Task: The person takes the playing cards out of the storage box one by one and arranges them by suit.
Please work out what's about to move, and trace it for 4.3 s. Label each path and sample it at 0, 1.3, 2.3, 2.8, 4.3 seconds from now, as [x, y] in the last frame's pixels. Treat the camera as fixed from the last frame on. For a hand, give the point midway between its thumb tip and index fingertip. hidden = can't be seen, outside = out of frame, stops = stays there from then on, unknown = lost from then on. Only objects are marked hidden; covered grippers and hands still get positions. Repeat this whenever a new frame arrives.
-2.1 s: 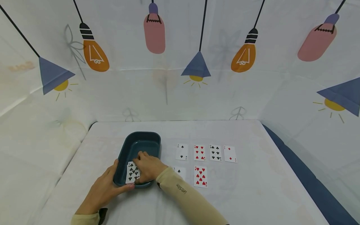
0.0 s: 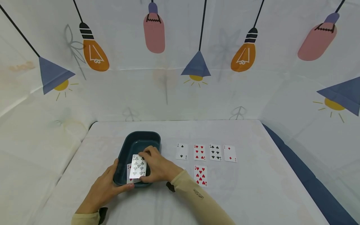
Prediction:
nine of clubs playing card: [138, 167] [168, 164] [205, 169] [216, 174] [218, 175]
right hand: [138, 168] [168, 165] [207, 172] [218, 177] [206, 169]

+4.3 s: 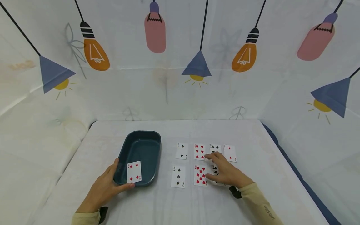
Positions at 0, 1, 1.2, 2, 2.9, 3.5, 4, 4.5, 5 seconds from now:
right hand: [206, 169] [166, 157] [158, 157] [134, 164] [130, 172] [133, 173] [133, 174] [131, 171] [133, 167]

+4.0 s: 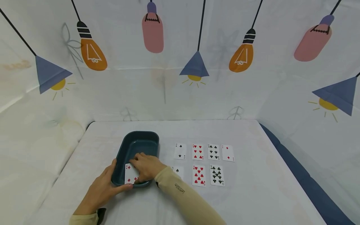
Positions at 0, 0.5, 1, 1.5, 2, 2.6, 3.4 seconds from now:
four of diamonds playing card: [132, 173] [131, 170] [132, 166] [138, 163] [156, 164] [191, 157] [231, 170]
right hand: [130, 174] [129, 171] [130, 168] [136, 164] [156, 165] [192, 159] [233, 172]

